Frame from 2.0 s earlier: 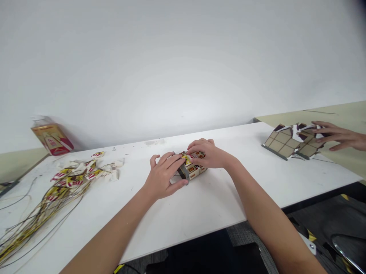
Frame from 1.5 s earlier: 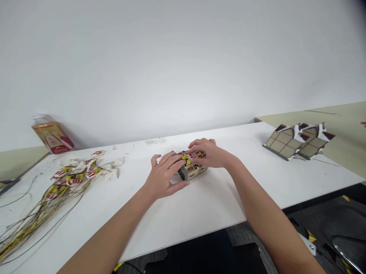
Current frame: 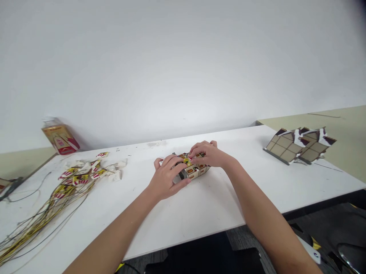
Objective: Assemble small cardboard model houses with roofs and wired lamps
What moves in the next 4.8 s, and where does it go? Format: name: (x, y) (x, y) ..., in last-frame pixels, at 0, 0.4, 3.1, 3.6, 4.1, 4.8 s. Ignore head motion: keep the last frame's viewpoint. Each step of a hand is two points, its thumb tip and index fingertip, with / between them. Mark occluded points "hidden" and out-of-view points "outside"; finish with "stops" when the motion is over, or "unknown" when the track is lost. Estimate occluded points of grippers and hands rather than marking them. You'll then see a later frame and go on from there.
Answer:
left hand: (189, 178)/(187, 167) (199, 176)/(191, 149) unknown
right hand: (190, 161)/(190, 162) (203, 138)/(201, 142) (200, 144)/(200, 153) stops

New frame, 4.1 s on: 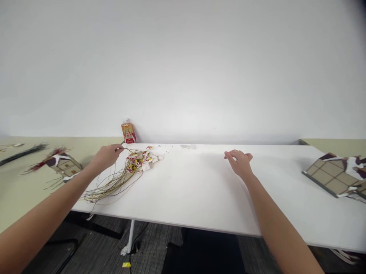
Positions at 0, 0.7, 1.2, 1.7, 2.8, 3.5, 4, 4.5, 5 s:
cardboard model house with a snowy roof: (357, 177) (357, 177) (357, 177) (357, 177) (357, 177) outside (214, 157) (208, 170) (201, 178)
yellow and red striped lamp piece on a wire: hidden hidden (150, 160) (227, 170) (234, 172) (199, 169) (197, 170) (195, 173) (187, 175)
left hand: (124, 150)/(124, 151) (120, 129)/(120, 128) (130, 113)/(134, 114) (206, 141)/(208, 143) (190, 146)/(193, 147) (164, 135)/(164, 136) (187, 149)/(187, 151) (196, 155)/(197, 155) (198, 161)/(202, 162)
right hand: (226, 153)/(226, 161) (227, 152)/(226, 161) (222, 154)/(222, 162) (219, 159)/(219, 163) outside outside (225, 157)/(217, 149) (220, 169)/(212, 162) (212, 178)/(209, 176)

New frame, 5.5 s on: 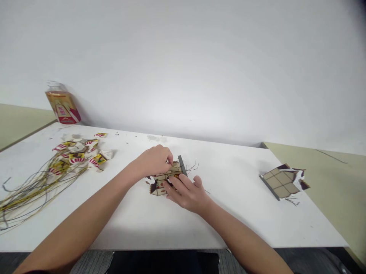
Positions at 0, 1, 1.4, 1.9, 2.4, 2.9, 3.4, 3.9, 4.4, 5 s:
cardboard model house with a snowy roof: (167, 179) (173, 178) (173, 178) (175, 178) (175, 178) (174, 180) (171, 179) (172, 179) (174, 182) (174, 182)
yellow and red striped lamp piece on a wire: (145, 181) (143, 168) (142, 167) (144, 168) (144, 168) (144, 167) (139, 171) (143, 179) (147, 187) (149, 173)
left hand: (166, 165)/(171, 169) (172, 170)/(175, 176) (173, 166)/(173, 170) (175, 166)/(176, 173) (175, 166)/(178, 172) (181, 172)/(182, 175) (144, 181)/(156, 164) (154, 193)/(156, 176) (154, 196)/(163, 177) (146, 178)/(158, 165)
right hand: (169, 194)/(162, 186) (189, 175)/(182, 175) (191, 174)/(187, 174) (193, 176)/(186, 173) (191, 175)/(185, 173) (192, 174)/(186, 176) (196, 166)/(197, 170) (207, 163)/(211, 169) (206, 160)/(209, 166) (203, 162)/(208, 167)

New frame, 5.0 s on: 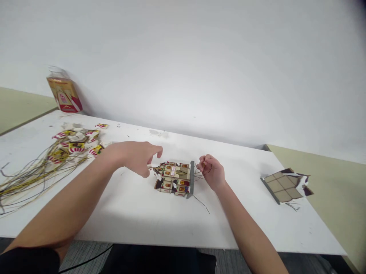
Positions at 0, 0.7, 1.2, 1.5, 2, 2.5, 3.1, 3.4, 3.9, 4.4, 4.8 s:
yellow and red striped lamp piece on a wire: (149, 167) (174, 166) (185, 168) (183, 169) (185, 169) (184, 172) (180, 170) (179, 170) (178, 161) (182, 168) (182, 169)
left hand: (146, 173)/(158, 160) (182, 160)/(180, 162) (191, 164)/(187, 168) (174, 170)/(190, 169) (179, 169)/(180, 174) (190, 184)/(184, 177) (179, 176)/(191, 174) (180, 177)/(186, 174) (184, 167)/(182, 158) (188, 175)/(185, 171) (188, 175)/(183, 175)
right hand: (205, 160)/(209, 166) (212, 159)/(218, 164) (208, 162)/(210, 163) (207, 162)/(208, 162) (206, 162)/(206, 152) (199, 163)/(203, 147) (198, 166)/(198, 155) (198, 169)/(196, 170) (192, 176)/(192, 183) (199, 170)/(196, 171) (195, 175)/(188, 174)

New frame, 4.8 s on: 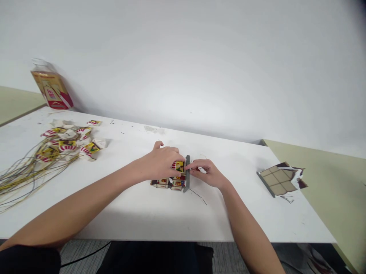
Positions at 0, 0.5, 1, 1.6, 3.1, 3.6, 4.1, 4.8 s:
yellow and red striped lamp piece on a wire: (178, 165) (177, 165) (178, 165) (178, 165) (183, 168) (185, 170) hidden hidden
left hand: (183, 171)/(178, 171) (177, 168)/(171, 168) (177, 166)/(170, 169) (177, 168)/(172, 170) (172, 182)/(188, 149) (178, 186)/(193, 150) (169, 158)/(169, 153) (172, 157)/(168, 164)
right hand: (191, 171)/(184, 171) (192, 171)/(184, 172) (186, 177)/(184, 171) (184, 184)/(183, 172) (185, 175)/(185, 165) (186, 173)/(186, 168) (197, 166)/(193, 162) (191, 171)/(185, 162)

